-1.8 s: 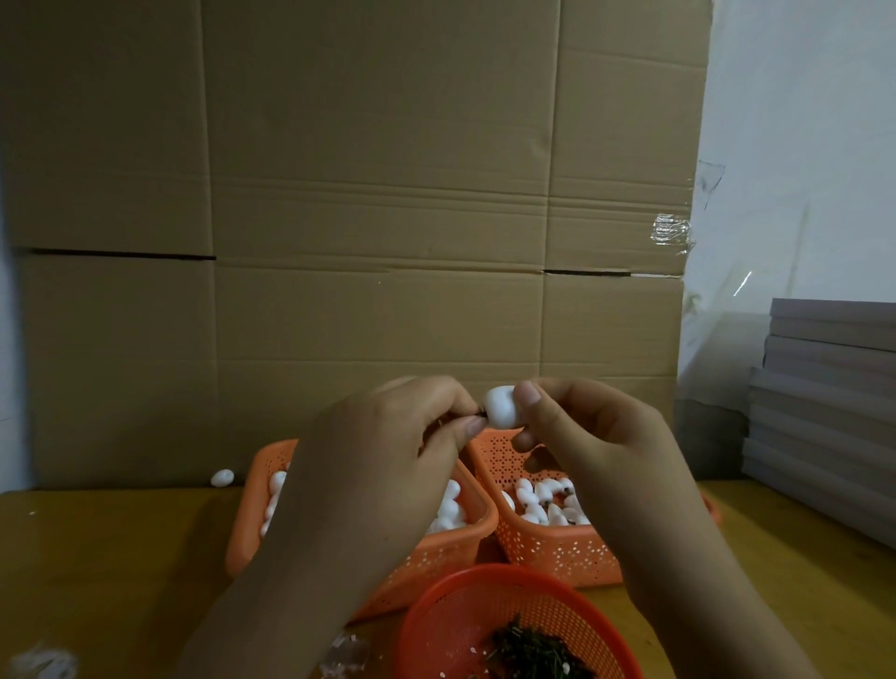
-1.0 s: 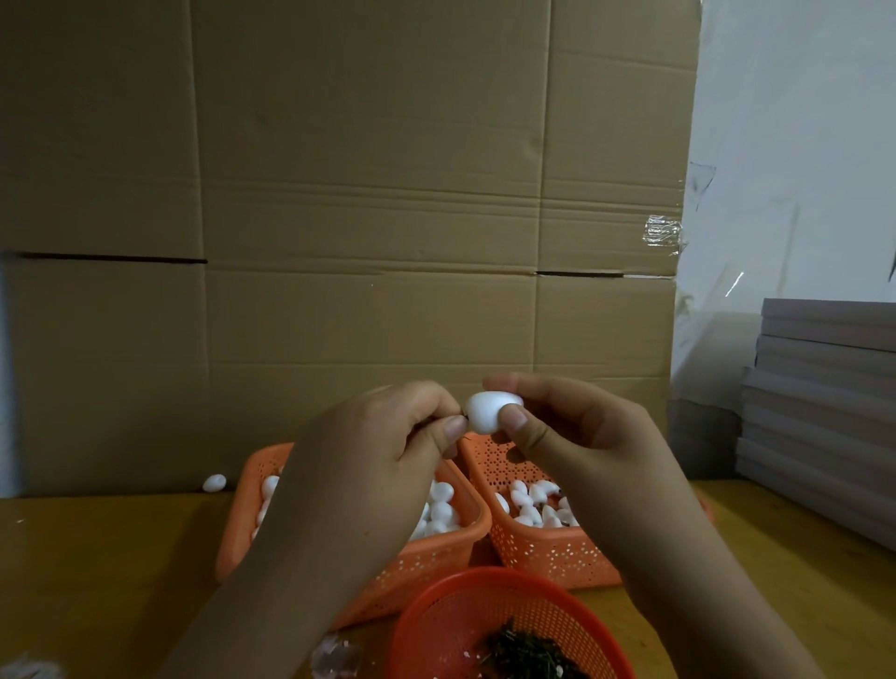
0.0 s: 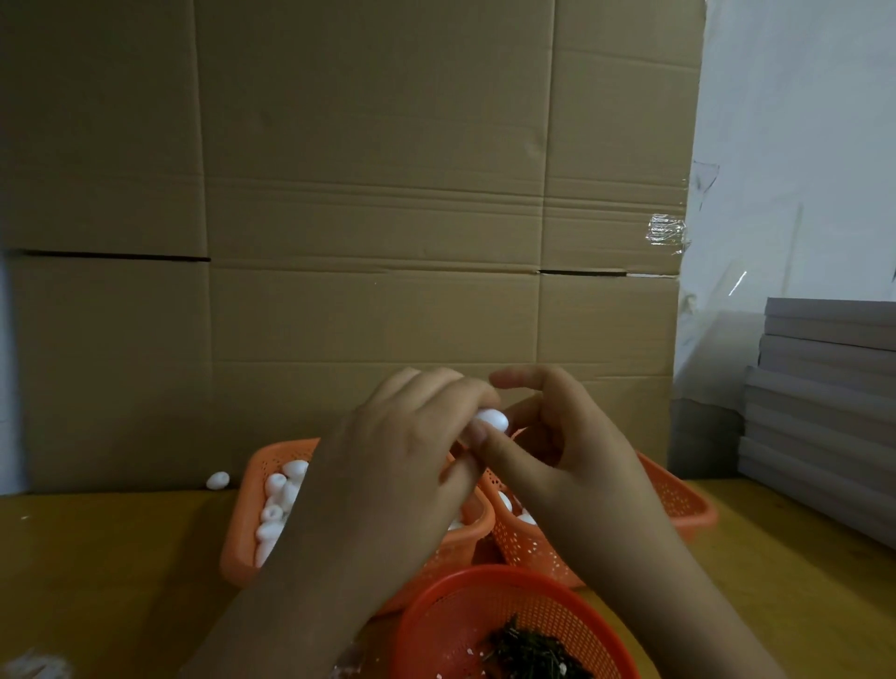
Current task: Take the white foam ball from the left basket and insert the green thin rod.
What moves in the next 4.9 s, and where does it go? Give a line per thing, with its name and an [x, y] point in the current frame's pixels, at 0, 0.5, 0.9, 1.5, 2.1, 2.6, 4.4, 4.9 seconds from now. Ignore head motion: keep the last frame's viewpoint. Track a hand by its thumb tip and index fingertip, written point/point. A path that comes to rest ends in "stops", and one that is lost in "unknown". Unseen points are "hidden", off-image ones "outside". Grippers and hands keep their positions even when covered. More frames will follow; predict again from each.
white foam ball: [489, 423] [460, 389] [481, 415] [510, 408] [474, 410] [485, 412] hidden hidden
green thin rod: [485, 410] [493, 409] [501, 395] [539, 410] [502, 415] [516, 417] hidden hidden
left hand: [480, 426]/[496, 411] [465, 387]/[473, 364] [496, 419]/[499, 378] [445, 399]/[453, 372] [472, 410]/[479, 395] [482, 414]/[486, 391] unknown
right hand: [468, 425]/[485, 384] [503, 402]/[474, 385] [516, 402]/[497, 380] [546, 408]/[537, 415] [504, 412]/[493, 424] [518, 418]/[509, 419] unknown

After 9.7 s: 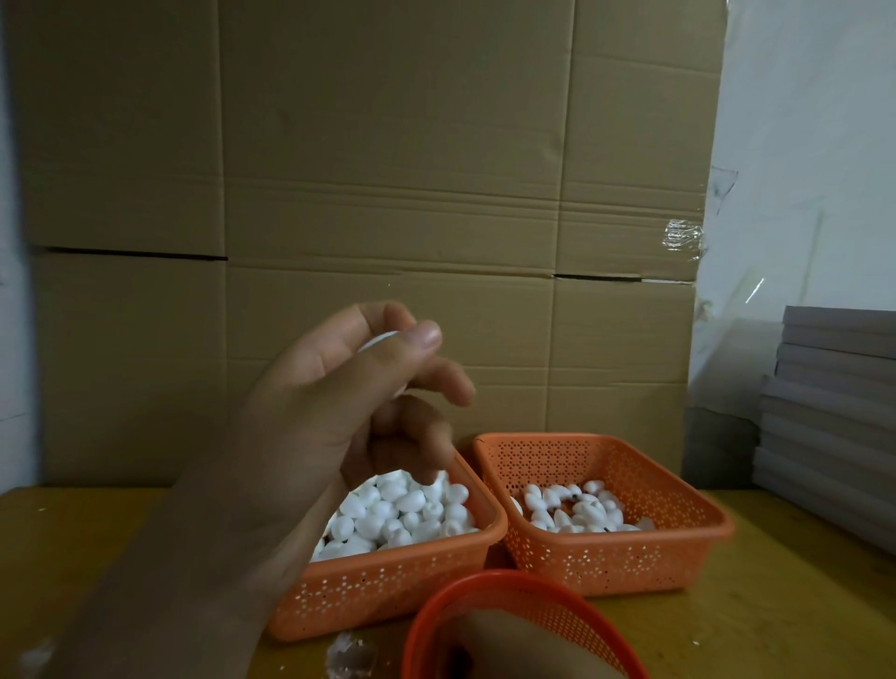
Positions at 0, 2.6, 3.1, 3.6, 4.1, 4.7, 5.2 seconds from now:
white foam ball: hidden hidden [426, 342] [453, 355] [457, 351] [513, 377] [517, 377]
green thin rod: hidden hidden hidden [572, 440] [527, 393] [550, 397] hidden

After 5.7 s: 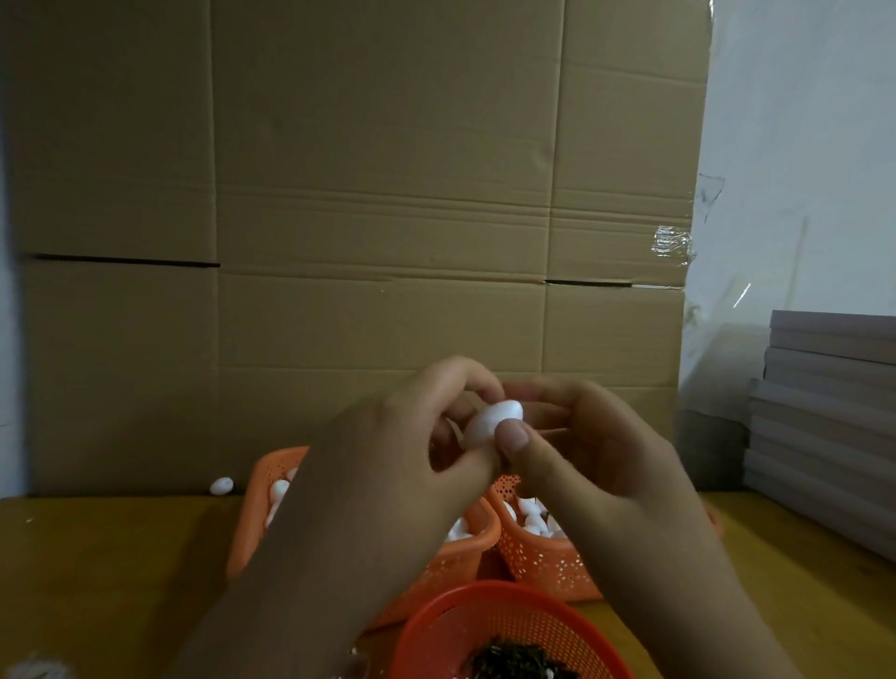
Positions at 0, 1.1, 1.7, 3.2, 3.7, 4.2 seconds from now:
white foam ball: [494, 423] [530, 429] [516, 459] hidden hidden hidden
left hand: [531, 421]/[510, 385] [497, 440]/[494, 451] [494, 463]/[497, 456] unknown
right hand: [492, 424]/[487, 399] [539, 449]/[530, 431] [505, 465]/[508, 461] unknown

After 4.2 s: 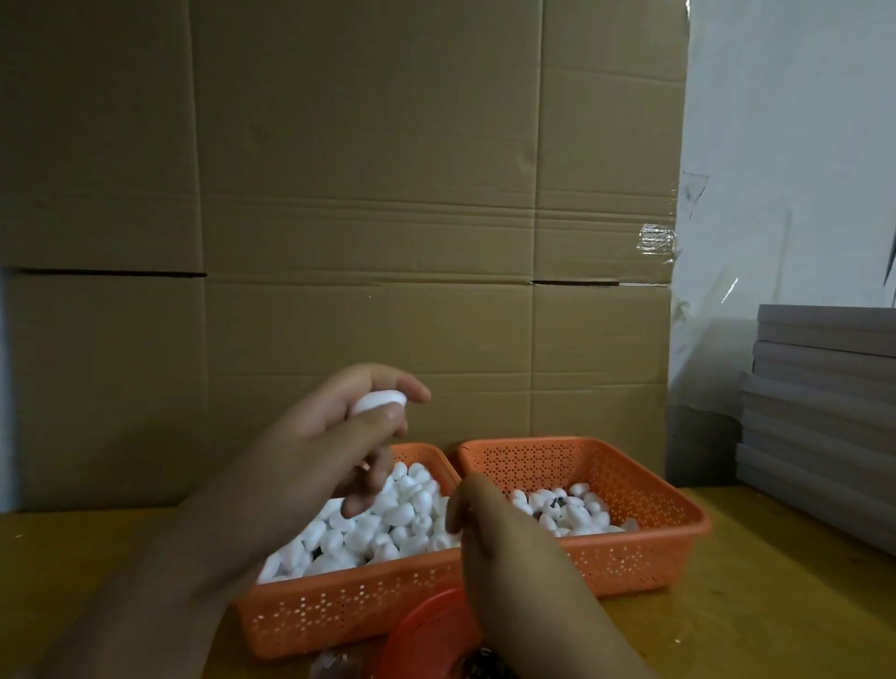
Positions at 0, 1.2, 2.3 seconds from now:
white foam ball: [378, 407] [454, 434] hidden
left hand: [403, 400]/[431, 398] [464, 420]/[482, 419] unknown
right hand: [468, 514]/[444, 526] [510, 440]/[469, 436] unknown

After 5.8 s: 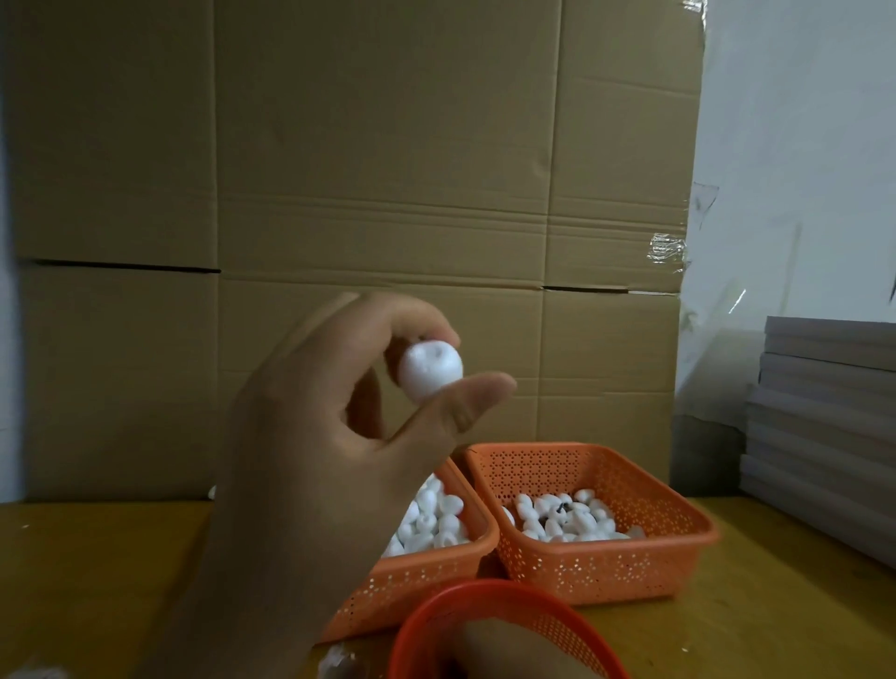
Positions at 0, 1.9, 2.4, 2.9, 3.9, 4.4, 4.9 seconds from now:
white foam ball: hidden [407, 322] [440, 339] [463, 346] [485, 376] [459, 378] [461, 369]
green thin rod: hidden hidden hidden [521, 362] [522, 387] [502, 388] [486, 402]

